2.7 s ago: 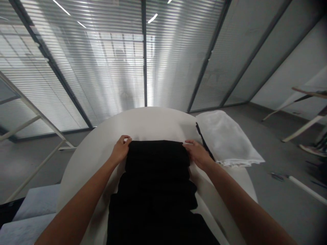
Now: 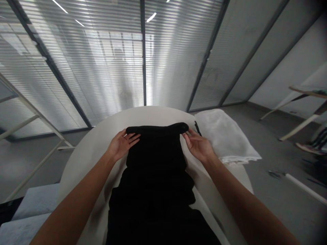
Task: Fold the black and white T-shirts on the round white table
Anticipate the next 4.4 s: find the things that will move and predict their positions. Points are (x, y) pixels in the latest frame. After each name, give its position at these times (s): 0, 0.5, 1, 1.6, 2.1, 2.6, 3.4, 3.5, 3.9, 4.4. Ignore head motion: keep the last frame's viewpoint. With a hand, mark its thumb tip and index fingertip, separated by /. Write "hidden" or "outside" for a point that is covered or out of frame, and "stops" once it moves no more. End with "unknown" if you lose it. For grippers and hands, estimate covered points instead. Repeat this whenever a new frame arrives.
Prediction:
left hand: (128, 131)/(130, 131) (133, 135)/(131, 132) (132, 133)/(130, 133) (129, 135)/(130, 134) (124, 139)/(129, 141) (134, 141)/(136, 136) (138, 147)/(141, 140) (136, 144)/(139, 139) (134, 143)/(134, 136) (134, 144)/(134, 142)
right hand: (187, 136)/(185, 128) (179, 136)/(177, 134) (189, 128)/(183, 130) (183, 136)/(185, 131) (184, 140)/(182, 140) (177, 142)/(174, 138) (168, 148)/(165, 140) (171, 146)/(170, 138) (177, 143)/(177, 139) (176, 142)/(177, 141)

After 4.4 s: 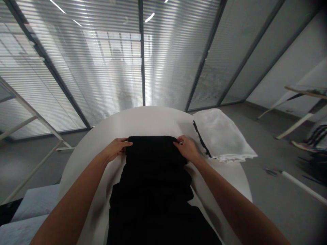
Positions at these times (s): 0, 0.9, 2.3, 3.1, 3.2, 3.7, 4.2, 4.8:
left hand: (134, 144)/(134, 141) (133, 137)/(131, 134) (123, 139)/(127, 140) (155, 159)/(157, 146) (155, 159)/(156, 146) (146, 153)/(147, 142) (131, 141)/(125, 149) (131, 146)/(130, 145)
right hand: (175, 141)/(176, 140) (179, 136)/(179, 139) (177, 140)/(176, 145) (160, 154)/(155, 145) (160, 153)/(156, 144) (167, 148)/(167, 138) (175, 144)/(175, 144) (174, 147)/(172, 140)

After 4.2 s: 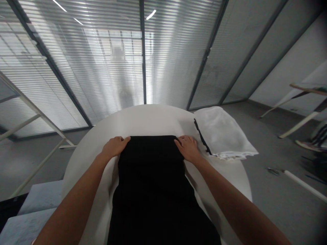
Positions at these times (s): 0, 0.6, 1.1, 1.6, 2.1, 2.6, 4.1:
black T-shirt: (155, 189) (155, 188) (155, 186) (154, 170) (154, 173) stops
left hand: (132, 138)/(126, 146) (132, 143)/(131, 142) (134, 138)/(131, 135) (133, 138)/(127, 132) (126, 143)/(128, 137) (134, 143)/(135, 142) (132, 140)/(132, 138)
right hand: (175, 141)/(176, 142) (175, 145)/(173, 138) (177, 140)/(179, 128) (182, 138)/(182, 131) (188, 146)/(181, 138) (179, 147)/(175, 150) (178, 143)/(179, 141)

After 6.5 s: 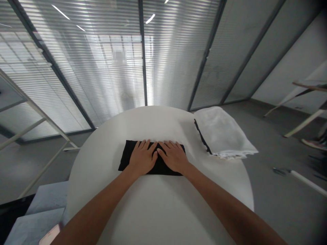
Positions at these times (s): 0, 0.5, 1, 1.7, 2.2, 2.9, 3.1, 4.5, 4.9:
black T-shirt: (153, 159) (155, 160) (156, 162) (203, 155) (215, 139) (226, 126) stops
left hand: (157, 152)/(157, 142) (141, 150)/(139, 141) (137, 153)/(138, 142) (139, 156)/(142, 150) (139, 157)/(141, 150) (143, 158)/(144, 150) (147, 166)/(145, 153) stops
right hand: (159, 149)/(160, 142) (169, 151)/(168, 143) (161, 149)/(162, 144) (199, 139)/(200, 132) unknown

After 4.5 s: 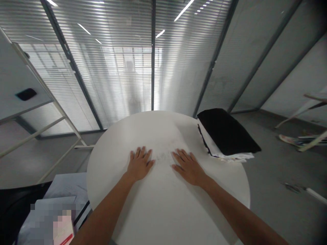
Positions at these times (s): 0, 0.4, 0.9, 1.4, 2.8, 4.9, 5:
black T-shirt: (227, 131) (227, 131) (227, 131) (227, 131) (227, 131) (151, 105) (132, 120)
left hand: (153, 161)/(151, 150) (153, 161)/(151, 151) (152, 161)/(150, 151) (151, 162)/(149, 153) (147, 160)/(147, 153) (126, 129)/(132, 124) (115, 137)/(116, 130)
right hand: (174, 166)/(173, 153) (173, 165)/(173, 153) (173, 166)/(173, 154) (173, 166)/(173, 154) (174, 164)/(173, 154) (188, 107)/(182, 113) (165, 119)/(162, 124)

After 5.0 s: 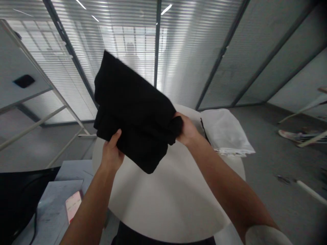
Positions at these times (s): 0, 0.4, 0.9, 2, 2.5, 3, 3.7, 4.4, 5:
black T-shirt: (135, 112) (127, 151) (118, 154) (124, 151) (125, 147) (125, 146) (126, 143) stops
left hand: (119, 130)/(120, 123) (113, 160)/(108, 155) (102, 159)/(94, 150) (118, 163)/(119, 155) (118, 163)/(119, 156) (118, 162)/(119, 156) (118, 163)/(119, 156) (121, 158)/(121, 154) (126, 154)/(128, 151)
right hand: (170, 113)/(167, 119) (148, 127)/(148, 129) (138, 145)/(134, 139) (140, 132)/(136, 127) (147, 117)/(146, 118) (154, 111)/(153, 109) (159, 108)/(158, 108) (210, 139)/(218, 128) (226, 132)/(222, 130)

